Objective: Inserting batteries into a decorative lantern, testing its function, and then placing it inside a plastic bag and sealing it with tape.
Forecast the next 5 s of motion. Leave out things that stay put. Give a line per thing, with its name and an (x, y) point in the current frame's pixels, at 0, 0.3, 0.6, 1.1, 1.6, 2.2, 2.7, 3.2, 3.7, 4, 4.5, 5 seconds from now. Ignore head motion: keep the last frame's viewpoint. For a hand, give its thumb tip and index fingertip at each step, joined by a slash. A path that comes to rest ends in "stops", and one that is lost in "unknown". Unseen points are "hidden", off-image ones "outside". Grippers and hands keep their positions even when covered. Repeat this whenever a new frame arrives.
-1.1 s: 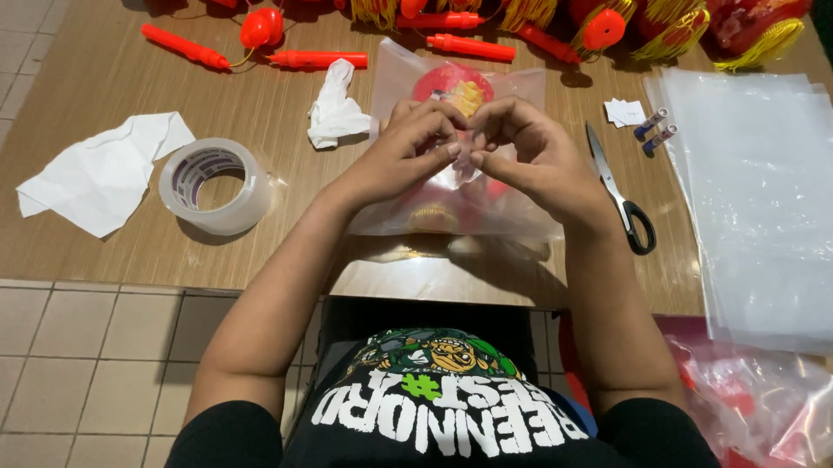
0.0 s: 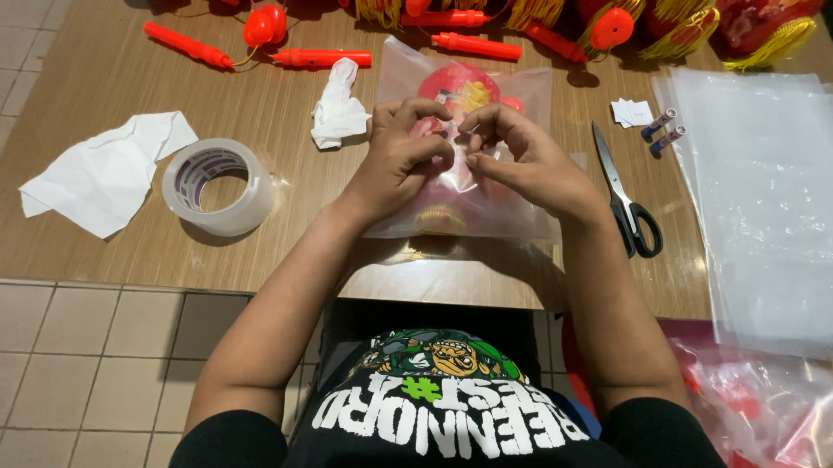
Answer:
piece of clear tape: (461, 147) (460, 146) (461, 148) (459, 137) (462, 129) (502, 101) hidden hidden hidden hidden hidden hidden
small white paper label: (634, 113) (634, 113) (634, 113) (634, 113) (634, 113) (634, 113) (634, 113) (634, 113) (634, 113) (619, 91) (629, 77) (629, 77)
left hand: (446, 154)/(451, 166) (452, 158)/(449, 163) (452, 160)/(449, 169) (447, 157)/(438, 174) (452, 162)/(443, 170) (443, 164)/(447, 169) (363, 189)/(373, 179) (350, 204)/(357, 178) (343, 208)/(356, 176) (343, 207)/(358, 178) (341, 211)/(360, 179) (335, 212)/(359, 179)
right hand: (466, 166)/(456, 131) (459, 165)/(454, 129) (463, 167)/(459, 128) (458, 146)/(458, 129) (446, 134)/(474, 110) (508, 90)/(519, 100) (604, 158)/(609, 157) (641, 105)/(660, 92) (606, 99)/(615, 72) (593, 107)/(625, 91) (602, 103)/(626, 92) (611, 93)/(621, 97)

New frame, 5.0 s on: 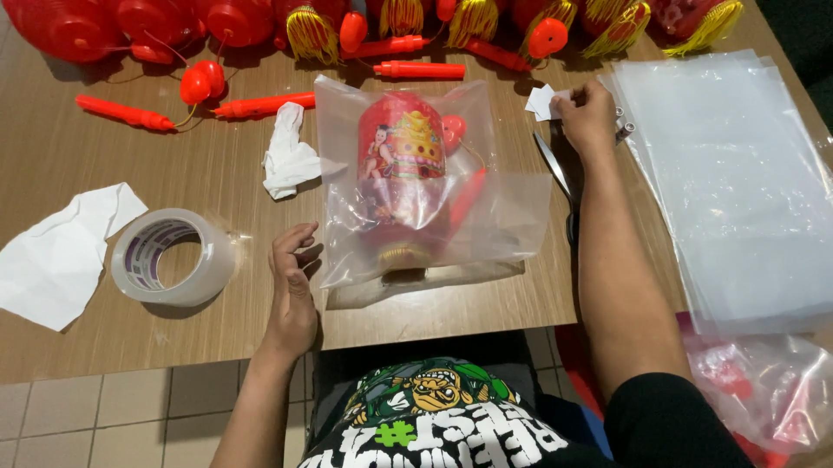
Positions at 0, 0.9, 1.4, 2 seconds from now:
piece of clear tape: hidden hidden (570, 81) (461, 179)
small white paper label: (557, 103) (565, 103) (610, 72) hidden
left hand: (288, 275)/(313, 231) (286, 276)/(311, 228) (259, 261)/(283, 228) (452, 192)/(455, 206)
right hand: (559, 98)/(569, 101) (576, 86)/(580, 94) (604, 43)/(612, 63) (499, 118)/(502, 136)

